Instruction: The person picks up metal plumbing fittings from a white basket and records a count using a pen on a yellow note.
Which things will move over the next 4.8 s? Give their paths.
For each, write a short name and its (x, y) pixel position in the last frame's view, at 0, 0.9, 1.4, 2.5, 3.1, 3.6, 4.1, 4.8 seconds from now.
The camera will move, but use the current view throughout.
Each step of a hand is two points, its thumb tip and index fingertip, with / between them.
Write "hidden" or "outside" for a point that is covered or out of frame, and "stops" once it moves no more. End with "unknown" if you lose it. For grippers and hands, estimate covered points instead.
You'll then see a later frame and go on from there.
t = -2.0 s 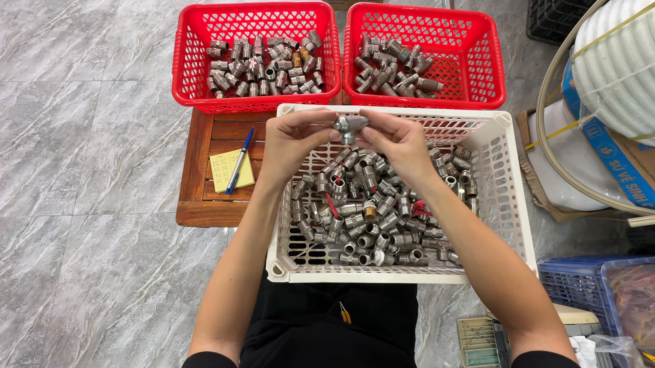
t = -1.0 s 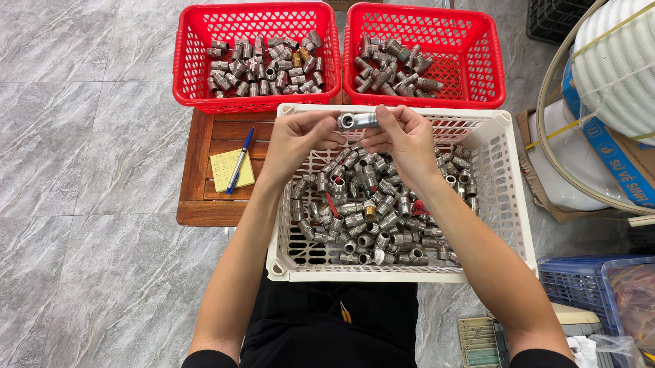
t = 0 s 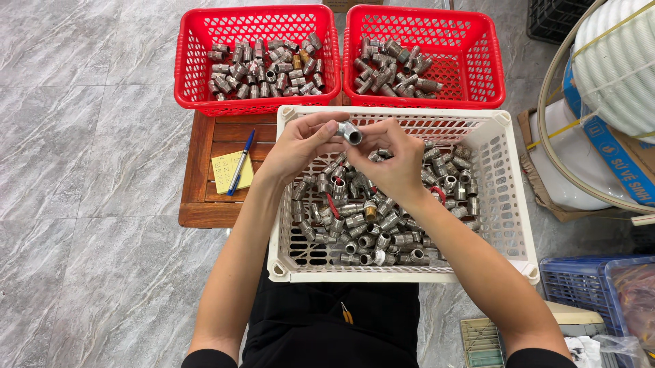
long silver tee fitting: (349, 132) (377, 107) (459, 90) (449, 79) stops
yellow sticky note pad: (233, 171) (233, 171) (233, 171) (233, 171) (231, 166) (254, 117) (326, 145) (318, 143)
blue and silver pen: (242, 164) (242, 164) (242, 164) (242, 164) (240, 160) (267, 107) (391, 130) (390, 160)
left hand: (336, 125)/(346, 115) (340, 122)/(344, 119) (341, 132)/(348, 126) (218, 158)/(192, 168) (245, 174)/(220, 164) (276, 122)/(253, 98) (344, 148)/(336, 136) (336, 141)/(325, 134)
right hand: (346, 143)/(359, 131) (400, 97)/(394, 97) (471, 70)/(474, 73) (385, 108)/(383, 103) (377, 115)/(376, 112) (372, 119)/(376, 82) (371, 118)/(378, 120) (349, 137)/(357, 131)

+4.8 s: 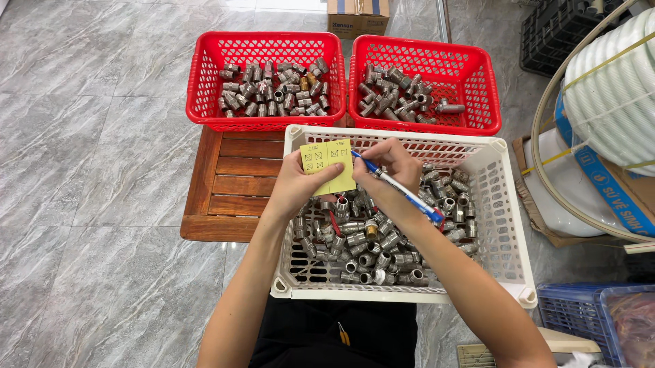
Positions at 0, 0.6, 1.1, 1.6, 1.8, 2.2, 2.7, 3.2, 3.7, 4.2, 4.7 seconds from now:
yellow sticky note pad: (329, 167) (328, 168) (327, 168) (332, 171) (337, 178) (305, 167) (246, 192) (247, 197) (252, 203) stops
blue and silver pen: (397, 186) (382, 187) (384, 190) (382, 186) (352, 169) (310, 149) (247, 178) (245, 185) (208, 169) stops
left hand: (344, 164)/(333, 157) (343, 166)/(335, 159) (342, 167)/(334, 159) (344, 165)/(337, 161) (349, 163)/(343, 164) (318, 154)/(309, 153) (254, 179)/(228, 181) (253, 186)/(222, 184) (305, 166)/(303, 157) (345, 221)/(350, 220) (343, 233)/(352, 224)
right hand: (357, 161)/(365, 156) (349, 162)/(356, 163) (352, 164)/(358, 164) (360, 147)/(359, 137) (364, 152)/(366, 124) (364, 147)/(370, 116) (374, 145)/(375, 123) (365, 159)/(361, 147) (362, 194)/(359, 194) (373, 182)/(374, 179) (372, 182)/(370, 179)

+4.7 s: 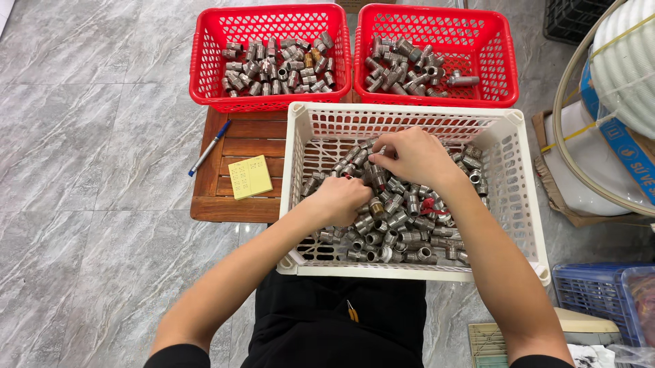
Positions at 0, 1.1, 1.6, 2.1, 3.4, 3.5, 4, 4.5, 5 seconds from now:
left hand: (349, 211)/(358, 201) (339, 134)/(334, 111) (344, 125)/(348, 119) (338, 129)/(347, 112) (353, 142)/(344, 122) (356, 143)/(344, 119) (334, 122)/(329, 101) (340, 132)/(327, 99) (344, 134)/(332, 102)
right hand: (376, 157)/(375, 154) (357, 135)/(358, 115) (372, 116)/(368, 115) (343, 148)/(351, 122) (372, 122)/(348, 109) (372, 122)/(352, 106) (363, 125)/(363, 105) stops

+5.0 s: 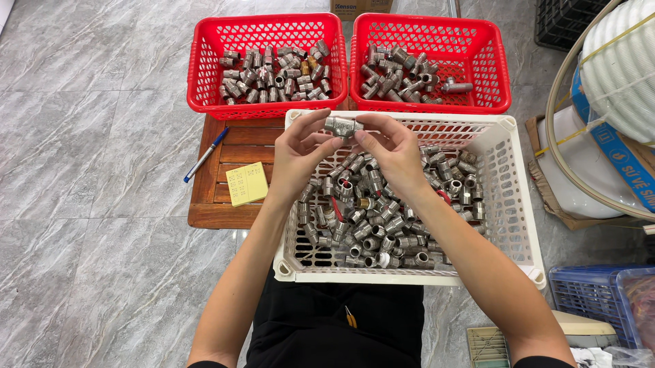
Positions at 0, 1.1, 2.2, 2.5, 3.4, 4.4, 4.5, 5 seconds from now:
silver tee fitting: (344, 127) (439, 63) stops
yellow sticky note pad: (247, 184) (247, 184) (247, 184) (247, 184) (346, 170) (321, 160) stops
blue and silver pen: (206, 154) (206, 154) (213, 179) (233, 180) (342, 146) (384, 179) (379, 183) (374, 188)
left hand: (341, 142)/(328, 111) (327, 132)/(332, 128) (235, 175)/(209, 187) (262, 193)/(227, 188) (358, 174)/(337, 162) (334, 165)/(323, 151) (336, 168)/(325, 151) (334, 172)/(326, 154)
right hand: (358, 132)/(358, 117) (430, 96)/(434, 83) (403, 106)/(397, 102) (403, 107)/(398, 102) (357, 139)/(343, 128) (338, 159)/(342, 153) (333, 164)/(343, 157) (334, 163)/(346, 165)

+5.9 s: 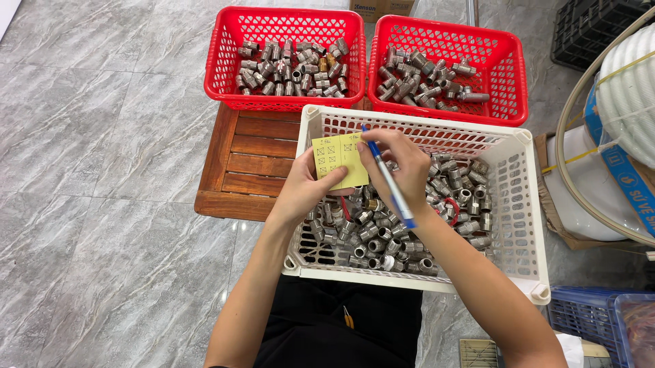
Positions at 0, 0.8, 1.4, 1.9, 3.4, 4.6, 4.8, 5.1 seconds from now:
yellow sticky note pad: (340, 162) (299, 149) (258, 164) stops
blue and silver pen: (388, 178) (303, 158) (259, 166) stops
left hand: (350, 165)/(344, 150) (308, 147)/(302, 143) (264, 163)/(247, 154) (269, 141)/(260, 126) (367, 142)/(358, 123) (350, 130)/(356, 114) (360, 143)/(370, 131) (359, 137)/(374, 125)
right hand: (361, 142)/(364, 134) (372, 137)/(375, 112) (399, 125)/(403, 103) (383, 152)/(378, 145) (374, 140)/(376, 111) (364, 149)/(376, 129) (362, 146)/(381, 137) (358, 154)/(371, 134)

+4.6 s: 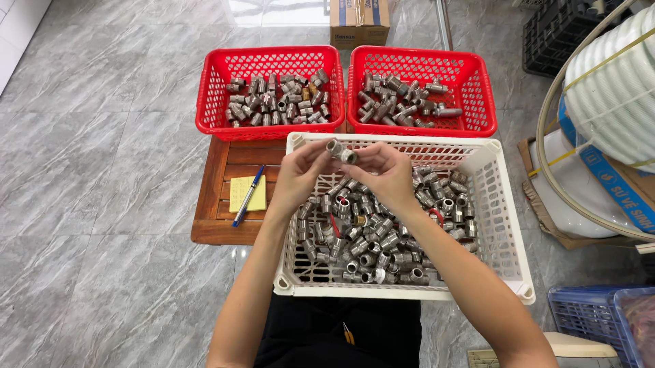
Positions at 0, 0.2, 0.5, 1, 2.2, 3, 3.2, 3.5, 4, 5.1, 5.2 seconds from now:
silver tee fitting with white tape: (342, 152) (342, 156) (339, 163) (342, 151) (342, 156) (348, 160) (394, 130) (451, 113) hidden (425, 118) (425, 118)
yellow sticky note pad: (248, 193) (248, 193) (248, 193) (248, 193) (248, 193) (248, 193) (248, 193) (248, 193) (248, 193) (242, 178) (237, 169)
blue and silver pen: (249, 195) (249, 195) (249, 195) (249, 195) (249, 195) (249, 195) (249, 195) (249, 195) (249, 195) (239, 184) (233, 177)
left hand: (329, 154)/(333, 139) (340, 165)/(348, 153) (337, 160)/(350, 148) (328, 152)/(335, 139) (334, 160)/(326, 134) (343, 167)/(340, 148) (339, 167)/(342, 156) (338, 165)/(344, 155) (304, 144)/(306, 136) (250, 190)/(232, 181) (248, 180)/(228, 172)
right hand: (343, 171)/(352, 151) (340, 168)/(356, 158) (337, 176)/(346, 157) (348, 163)/(350, 146) (351, 159)/(349, 140) (357, 151)/(360, 143) (409, 120)/(408, 117) (458, 112)/(467, 106) (410, 122)/(413, 116) (377, 145)/(375, 139) (377, 145)/(373, 139)

